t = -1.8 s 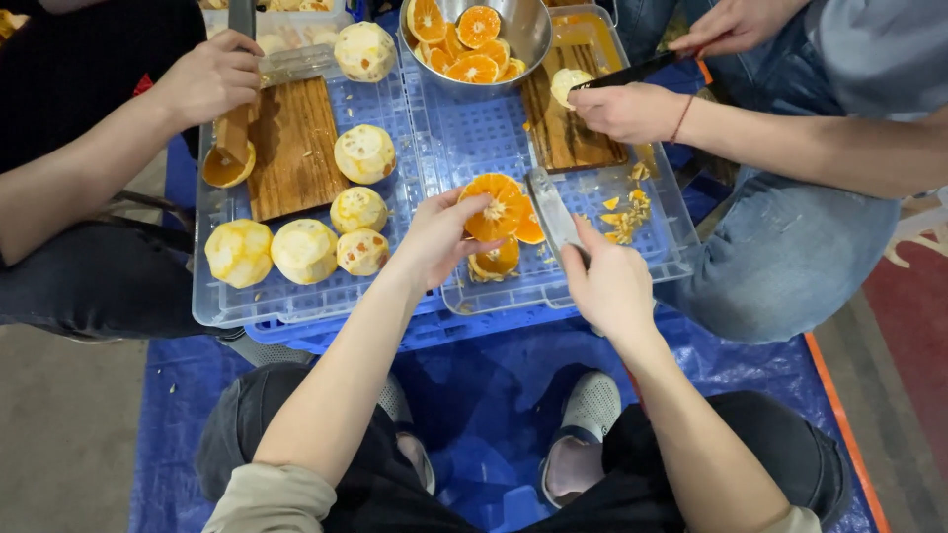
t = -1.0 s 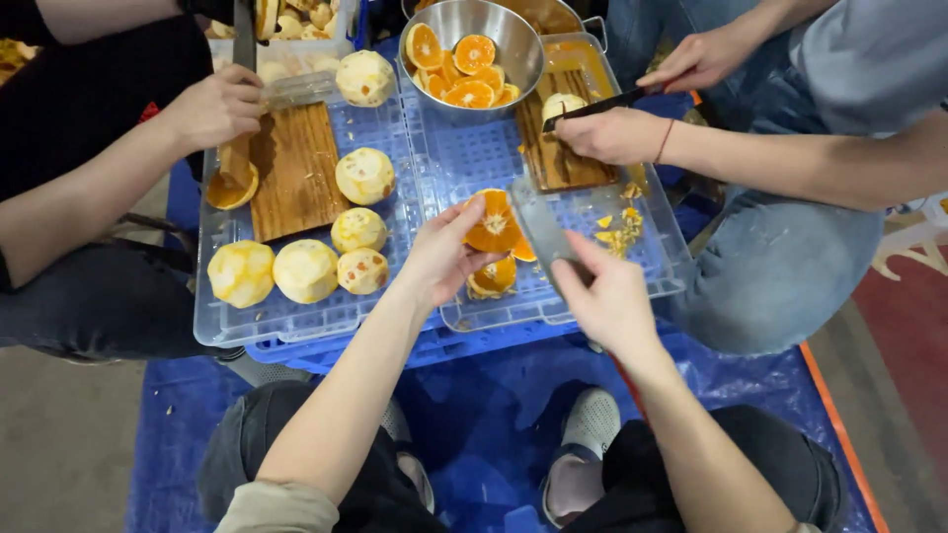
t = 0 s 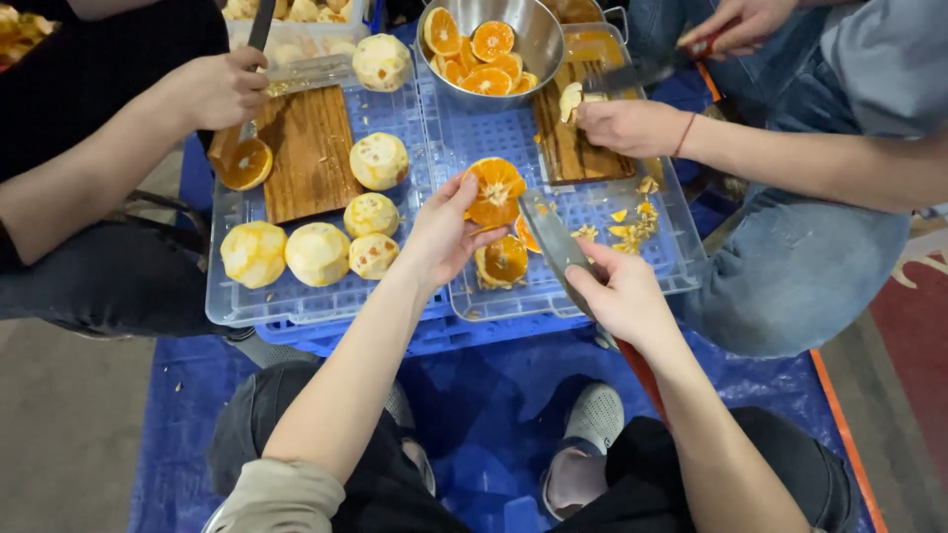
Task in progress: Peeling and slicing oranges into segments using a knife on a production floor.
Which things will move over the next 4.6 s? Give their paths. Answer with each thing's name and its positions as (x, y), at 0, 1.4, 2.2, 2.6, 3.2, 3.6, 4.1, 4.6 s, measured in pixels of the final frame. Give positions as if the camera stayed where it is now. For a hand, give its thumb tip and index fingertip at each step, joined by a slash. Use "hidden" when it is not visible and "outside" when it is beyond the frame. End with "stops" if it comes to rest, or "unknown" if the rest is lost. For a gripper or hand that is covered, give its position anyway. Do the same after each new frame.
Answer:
knife with red handle: (566, 256) (569, 237) (563, 243) (567, 242) (563, 244) (549, 260) (553, 256) (548, 264)
left hand: (471, 173)/(478, 170) (488, 196)/(489, 188) (485, 192)/(481, 181) (488, 194)/(481, 180) (490, 193)/(483, 178) (487, 193)/(486, 180) (475, 182)/(482, 175) (483, 190)/(482, 176)
right hand: (565, 274)/(567, 246) (571, 258)/(578, 230) (573, 260)/(572, 232) (580, 263)/(581, 234) (576, 265)/(576, 238) (560, 274)/(558, 249) (561, 273)/(561, 247) (559, 280)/(557, 255)

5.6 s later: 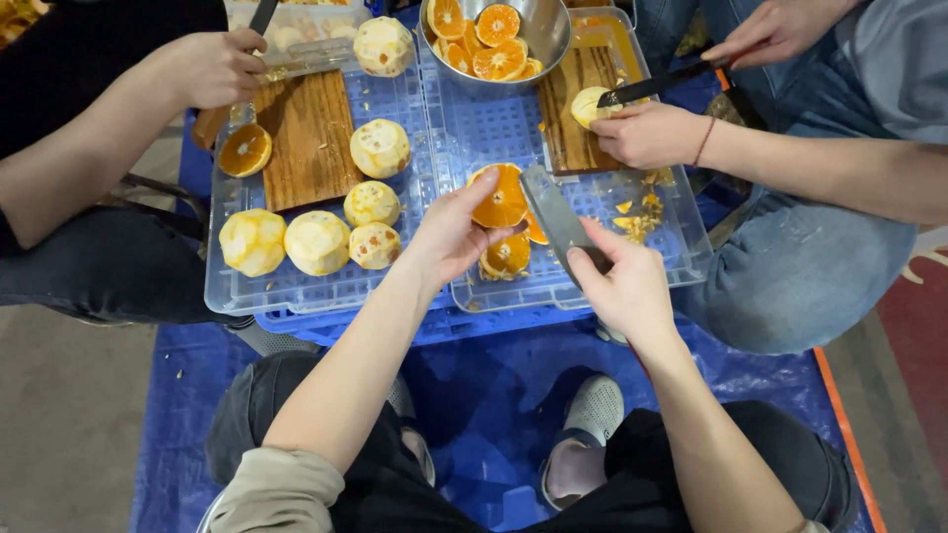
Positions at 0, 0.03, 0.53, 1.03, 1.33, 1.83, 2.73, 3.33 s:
left hand: (490, 167)/(499, 175) (490, 168)/(499, 176) (501, 186)/(497, 179) (497, 179)/(504, 181) (495, 177)/(504, 180) (504, 190)/(503, 183) stops

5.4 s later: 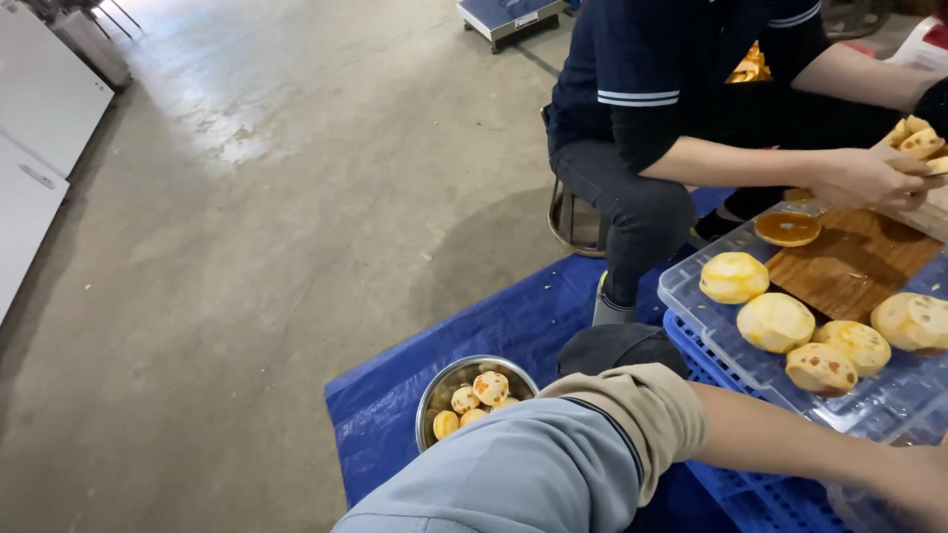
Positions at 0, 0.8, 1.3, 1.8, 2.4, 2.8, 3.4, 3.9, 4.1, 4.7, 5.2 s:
knife with red handle: hidden hidden hidden hidden (855, 357) (903, 388) outside outside outside outside outside
peeled orange half: (918, 489) (918, 489) hidden hidden (801, 293) (841, 309) outside outside outside outside outside

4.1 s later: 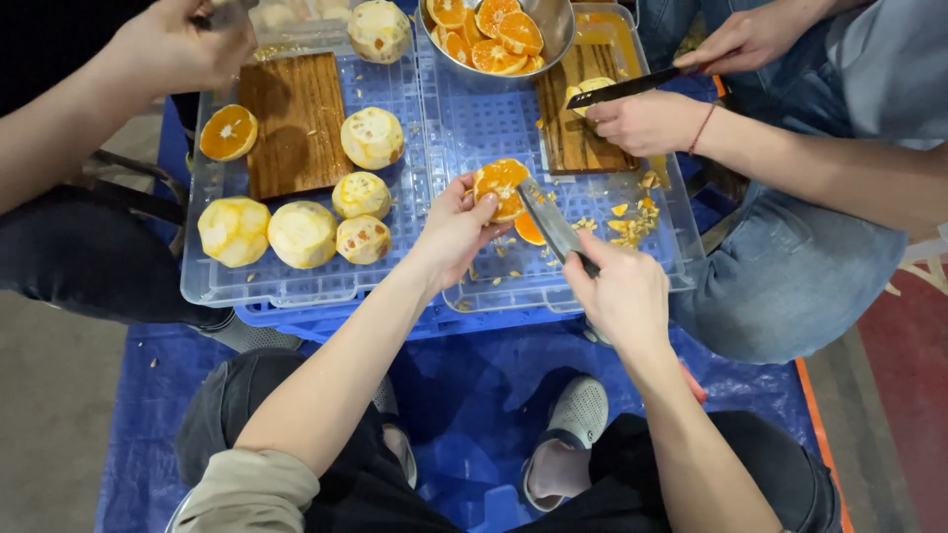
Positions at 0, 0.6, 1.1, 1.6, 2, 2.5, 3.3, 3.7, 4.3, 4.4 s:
left hand: (491, 194)/(487, 176) (495, 195)/(489, 174) (500, 194)/(495, 176) (509, 215)/(488, 169) (504, 206)/(494, 170) (496, 198)/(497, 165) (487, 190)/(488, 165) (482, 185)/(479, 160) (505, 194)/(498, 181) (506, 194)/(500, 182)

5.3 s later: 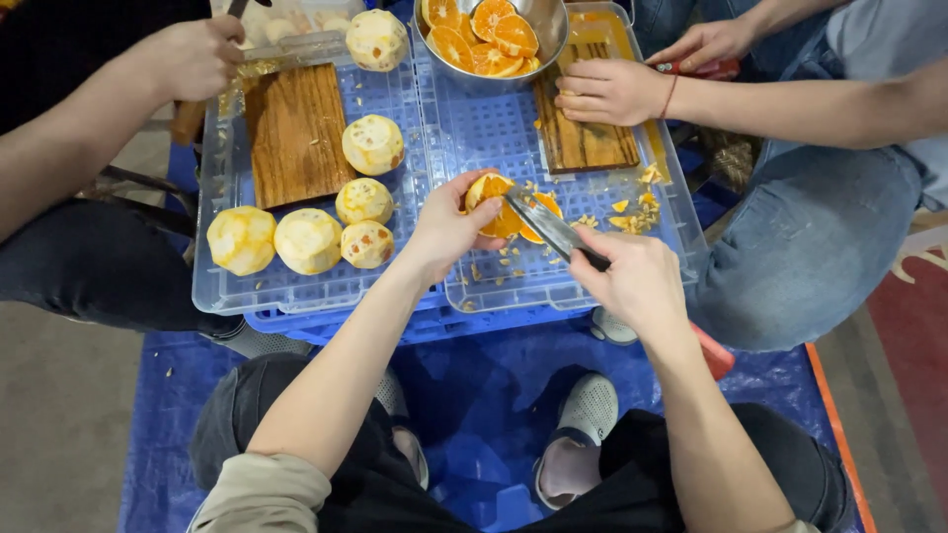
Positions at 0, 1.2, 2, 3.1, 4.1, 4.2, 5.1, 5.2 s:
knife with red handle: (558, 235) (558, 239) (553, 250) (558, 241) (569, 222) (577, 221) (560, 235) (560, 234)
peeled orange half: (495, 206) (493, 206) (494, 183) (492, 187) (497, 183) (495, 185) (490, 194) (489, 194)
left hand: (497, 199)/(490, 171) (497, 205)/(494, 165) (473, 173)/(478, 160) (501, 197)/(480, 171) (503, 215)/(490, 165) (504, 201)/(490, 164) (498, 190)/(483, 170) (499, 190)/(482, 171)
right hand: (571, 253)/(573, 236) (567, 251)/(571, 241) (565, 258)/(568, 241) (568, 257)/(572, 237) (579, 246)/(585, 227) (590, 239)/(598, 219) (568, 254)/(577, 232) (567, 253)/(577, 231)

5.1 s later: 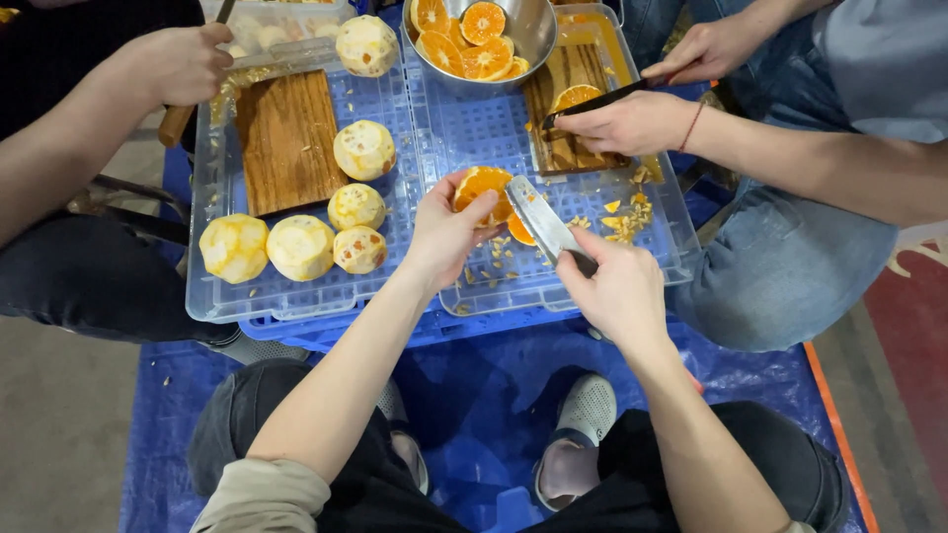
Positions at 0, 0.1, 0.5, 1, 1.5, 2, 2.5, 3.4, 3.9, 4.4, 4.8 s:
knife with red handle: (555, 237) (555, 235) (554, 236) (555, 239) (548, 243) (547, 242) (541, 254) (556, 238) (550, 242) (561, 232) (541, 257)
left hand: (492, 193)/(478, 173) (493, 193)/(477, 174) (498, 195)/(479, 174) (496, 195)/(480, 175) (495, 196)/(481, 176) (487, 189)/(479, 176) (477, 180)/(482, 171) (494, 192)/(484, 169) (492, 191)/(485, 169) (487, 188)/(484, 167) (485, 193)/(482, 168)
right hand: (563, 256)/(572, 233) (562, 254)/(572, 232) (564, 258)/(572, 232) (563, 259)/(570, 237) (552, 261)/(561, 239) (557, 262)/(563, 241) (556, 267)/(560, 252) (566, 257)/(572, 234) (556, 263)/(562, 238) (570, 256)/(577, 234) (557, 272)/(561, 251)

